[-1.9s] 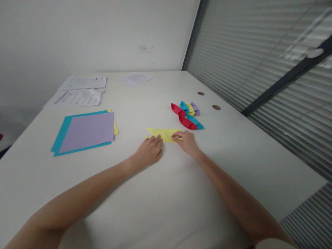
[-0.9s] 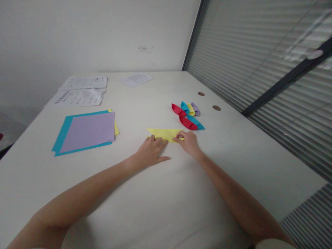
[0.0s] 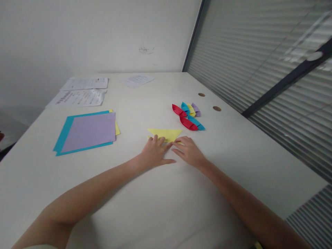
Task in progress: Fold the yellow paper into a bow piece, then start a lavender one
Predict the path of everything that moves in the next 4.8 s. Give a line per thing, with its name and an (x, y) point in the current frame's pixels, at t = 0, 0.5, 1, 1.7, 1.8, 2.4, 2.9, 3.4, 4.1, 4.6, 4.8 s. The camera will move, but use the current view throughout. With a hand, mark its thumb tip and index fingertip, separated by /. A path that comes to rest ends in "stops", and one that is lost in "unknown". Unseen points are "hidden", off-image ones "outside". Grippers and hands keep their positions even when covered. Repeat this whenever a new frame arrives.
left hand: (175, 163)/(173, 143) (172, 162)/(166, 145) (169, 158)/(166, 146) (170, 159)/(162, 147) (170, 158)/(164, 147) (168, 159)/(164, 145) (168, 157)/(164, 145) (167, 157)/(164, 145) (168, 157)/(166, 142) stops
right hand: (173, 149)/(171, 145) (172, 150)/(172, 144) (167, 154)/(169, 142) (168, 150)/(171, 144) (166, 153)/(169, 142) (166, 154)/(168, 141) (178, 139)/(178, 140) (178, 139)/(178, 139) (178, 137)/(175, 138) stops

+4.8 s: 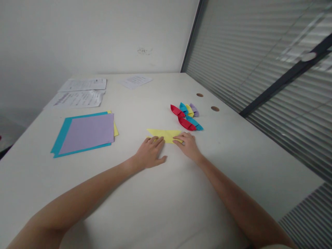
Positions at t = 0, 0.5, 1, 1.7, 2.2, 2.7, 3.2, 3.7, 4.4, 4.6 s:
partly folded yellow paper: (166, 136) (166, 136) (165, 135) (166, 134) (158, 134) (165, 135) (169, 135) (167, 135) stops
left hand: (166, 157)/(166, 142) (167, 158)/(166, 142) (166, 158)/(165, 141) (165, 153)/(162, 136) (167, 159)/(168, 144) (165, 158)/(168, 147) (165, 158)/(169, 149) stops
right hand: (174, 139)/(173, 138) (176, 138)/(175, 137) (175, 145)/(175, 145) (176, 148)/(174, 144) (170, 153)/(167, 147) (172, 151)/(168, 148) (173, 153)/(166, 149) (171, 148)/(168, 148) (171, 145)/(170, 145) (170, 145)/(170, 144)

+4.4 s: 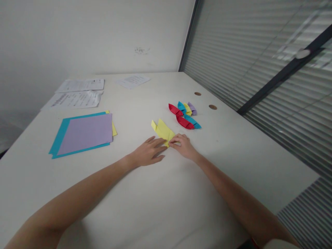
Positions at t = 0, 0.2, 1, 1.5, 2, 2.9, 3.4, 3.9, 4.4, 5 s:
right hand: (169, 143)/(169, 143) (168, 143)/(169, 143) (169, 143)/(170, 144) (169, 143)/(170, 144) (170, 142)/(170, 144) (171, 140)/(171, 142) (176, 151)/(166, 144) (177, 151)/(166, 145) (179, 148)/(168, 146) (178, 148)/(166, 145)

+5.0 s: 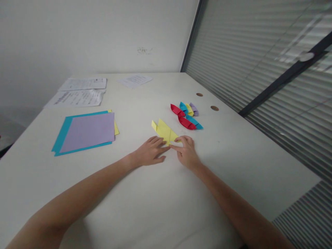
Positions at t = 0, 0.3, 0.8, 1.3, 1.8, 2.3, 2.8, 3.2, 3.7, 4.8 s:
partly folded yellow paper: (165, 133) (166, 133) (158, 136) stops
right hand: (180, 148)/(168, 145) (181, 148)/(169, 145) (179, 149)/(170, 143) (177, 149)/(170, 144) (172, 139)/(171, 138) (172, 142)/(171, 141) (172, 141)/(172, 144) (172, 141)/(172, 144) (172, 141)/(172, 144) (172, 145)/(170, 147)

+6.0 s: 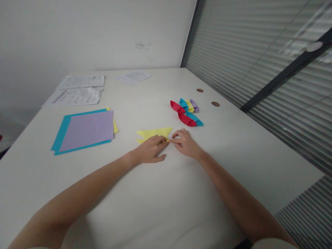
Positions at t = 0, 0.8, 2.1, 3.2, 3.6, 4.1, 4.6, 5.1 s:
partly folded yellow paper: (155, 134) (155, 134) (155, 134) (159, 133) (165, 136) (161, 133) (159, 134) (159, 135)
left hand: (166, 157)/(171, 144) (165, 157)/(169, 144) (166, 156)/(170, 145) (166, 150)/(167, 139) (164, 152)/(169, 144) (165, 146)/(164, 147) (167, 154)/(170, 143) (166, 158)/(170, 146)
right hand: (176, 143)/(167, 143) (180, 145)/(170, 144) (179, 145)/(168, 142) (180, 142)/(170, 137) (184, 133)/(175, 128) (166, 149)/(165, 148) (172, 146)/(168, 148) (170, 145)/(169, 146)

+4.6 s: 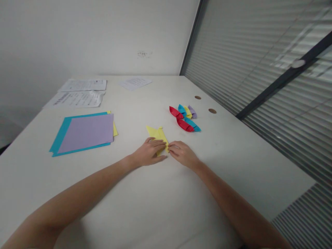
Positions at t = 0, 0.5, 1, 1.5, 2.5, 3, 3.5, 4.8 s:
left hand: (166, 157)/(168, 147) (164, 161)/(168, 150) (160, 162)/(168, 154) (161, 162)/(169, 154) (161, 162)/(169, 153) (161, 162)/(169, 153) (161, 162)/(169, 153) (163, 156)/(168, 149)

